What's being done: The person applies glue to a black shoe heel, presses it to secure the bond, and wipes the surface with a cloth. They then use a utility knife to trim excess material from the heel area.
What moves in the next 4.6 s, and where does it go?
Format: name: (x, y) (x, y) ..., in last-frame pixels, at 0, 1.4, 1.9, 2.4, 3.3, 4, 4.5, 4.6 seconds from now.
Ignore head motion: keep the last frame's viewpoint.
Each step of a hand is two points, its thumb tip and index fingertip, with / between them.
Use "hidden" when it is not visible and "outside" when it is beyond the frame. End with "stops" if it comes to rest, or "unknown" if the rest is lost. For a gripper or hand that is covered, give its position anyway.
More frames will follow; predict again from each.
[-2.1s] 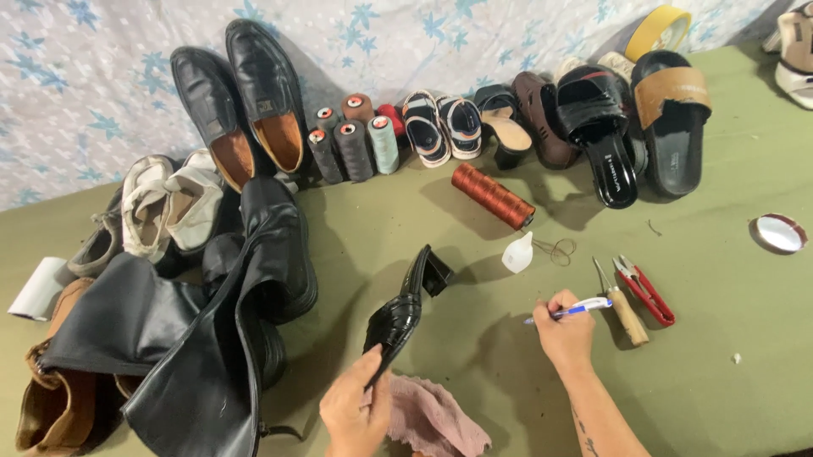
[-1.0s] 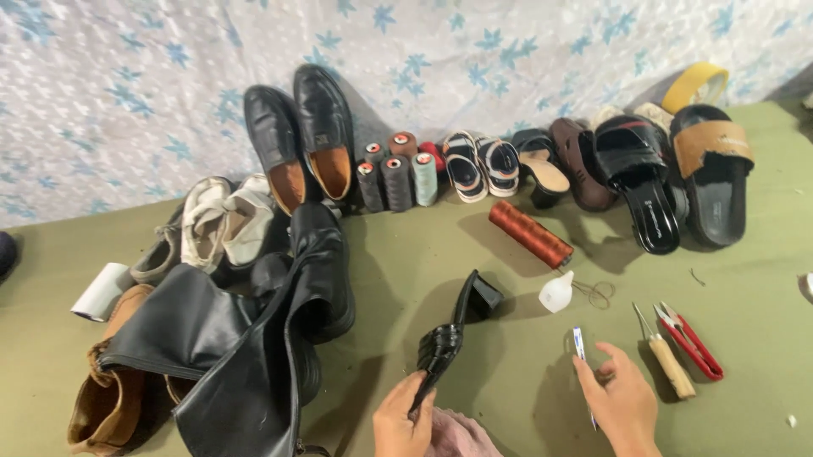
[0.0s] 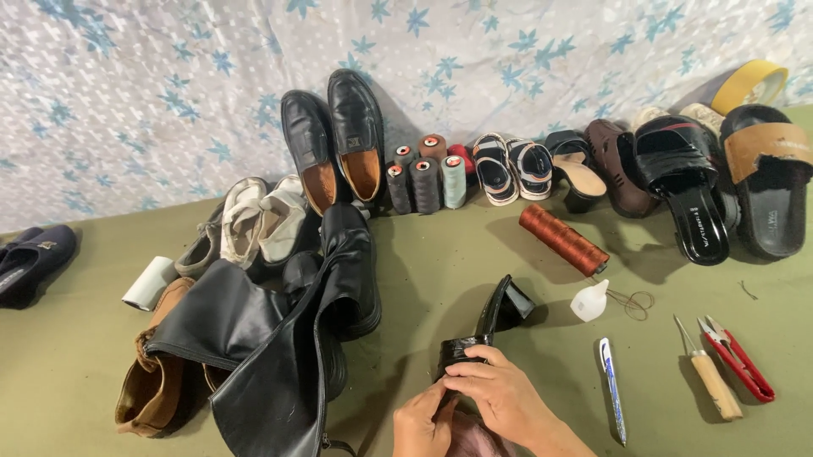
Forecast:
left hand: (443, 404)/(451, 378) (453, 397)/(449, 378) (456, 398)/(457, 380) (462, 397)/(456, 384) (449, 388)/(448, 377) (454, 391)/(449, 380) stops
right hand: (466, 382)/(447, 382) (571, 380)/(570, 383) (470, 394)/(443, 373) (471, 398)/(449, 382) (449, 382)/(440, 374) (457, 386)/(443, 374) stops

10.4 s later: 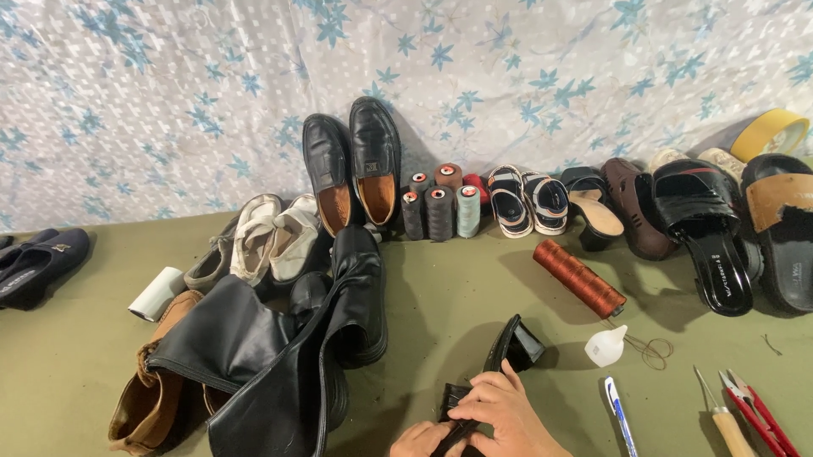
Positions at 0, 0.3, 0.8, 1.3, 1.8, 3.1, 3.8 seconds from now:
black glossy heeled sandal: (492, 367) (491, 365) (495, 369) (482, 386) (481, 392) (481, 382) (483, 373)

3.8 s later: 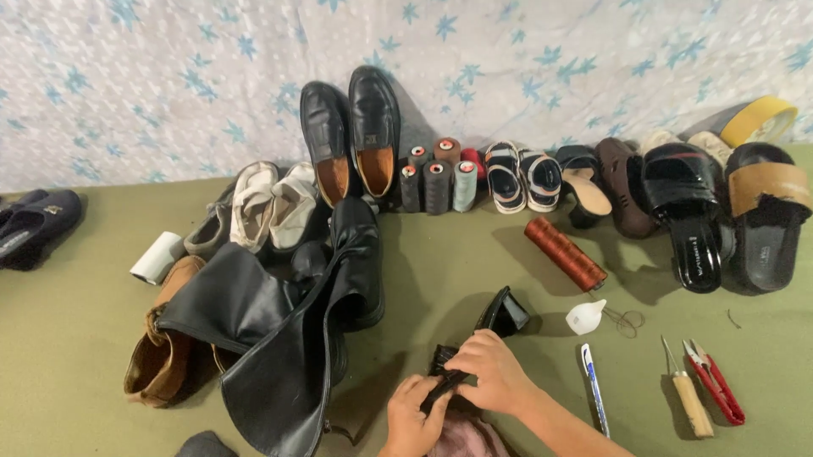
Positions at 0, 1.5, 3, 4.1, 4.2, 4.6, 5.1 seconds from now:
black glossy heeled sandal: (475, 338) (480, 341) (465, 363) (449, 288) stops
left hand: (445, 391)/(445, 382) (391, 423)/(399, 411) (413, 352)/(415, 342) (368, 372)/(409, 346) (357, 369)/(411, 345) (340, 387)/(431, 353) (344, 393)/(442, 357)
right hand: (455, 384)/(449, 371) (442, 381)/(443, 361) (501, 399)/(509, 385) (463, 301)/(472, 293) (463, 319)/(466, 298) (454, 388)/(447, 355) (461, 395)/(457, 366)

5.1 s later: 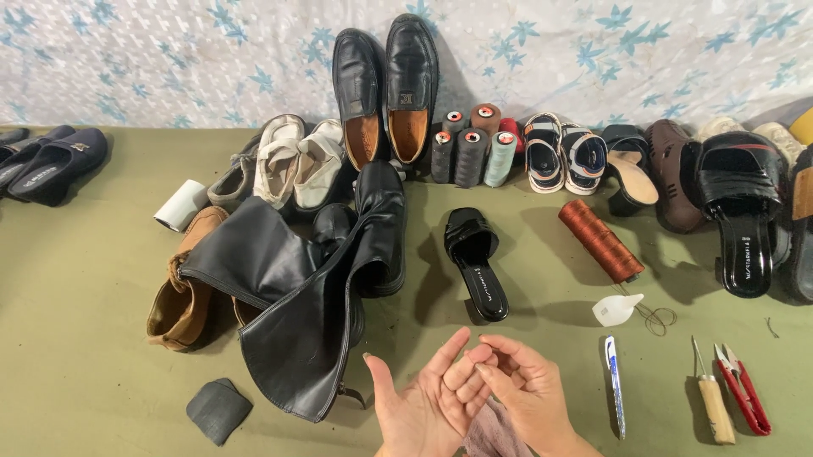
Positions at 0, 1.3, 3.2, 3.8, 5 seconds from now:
black glossy heeled sandal: (742, 211) (742, 211) (733, 237) (503, 428) (496, 416)
blue and white pen-like utility knife: (615, 386) (615, 386) (615, 386) (615, 386) outside
left hand: (365, 356)/(468, 332) (515, 353)/(508, 385) (432, 374)/(428, 382) (471, 406)/(446, 357) (458, 398)/(465, 368)
right hand: (483, 371)/(482, 342) (510, 339)/(497, 348) (743, 315)/(786, 278) outside/(531, 432) outside

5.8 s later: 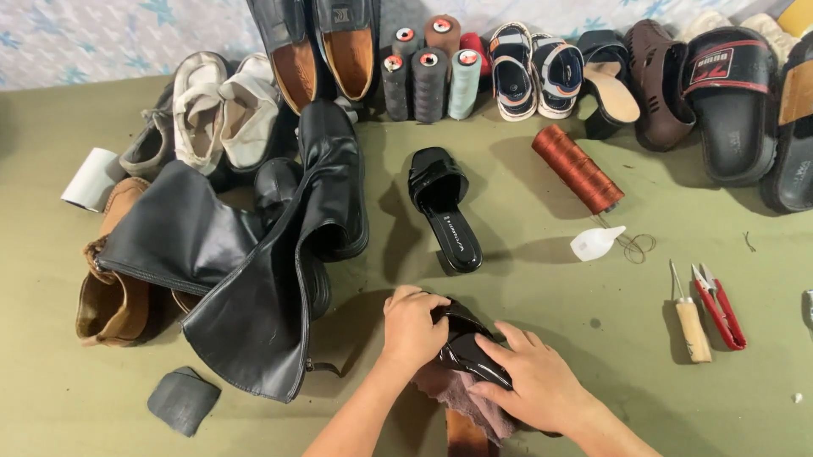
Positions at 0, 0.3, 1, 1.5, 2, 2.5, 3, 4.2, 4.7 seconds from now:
black glossy heeled sandal: (473, 349) (470, 349) (493, 367) (495, 366) (498, 366) (493, 368) (469, 359) (467, 390) (476, 411)
pink cloth: (465, 395) (465, 395) (465, 395) (465, 395) (465, 395) (465, 395) (457, 310) (415, 319) (403, 316)
left hand: (439, 318)/(449, 305) (438, 320)/(448, 304) (441, 324)/(445, 306) (444, 323)/(446, 305) (447, 323)/(447, 307) (444, 323)/(443, 303) (471, 379)/(418, 311) (487, 439)/(480, 342) outside/(494, 374)
right hand: (474, 385)/(479, 338) (459, 376)/(472, 327) (508, 350)/(502, 342) (518, 336)/(501, 339) (508, 330)/(504, 335) (493, 325)/(493, 319) (497, 370)/(483, 344) (500, 452)/(507, 379) outside/(485, 361)

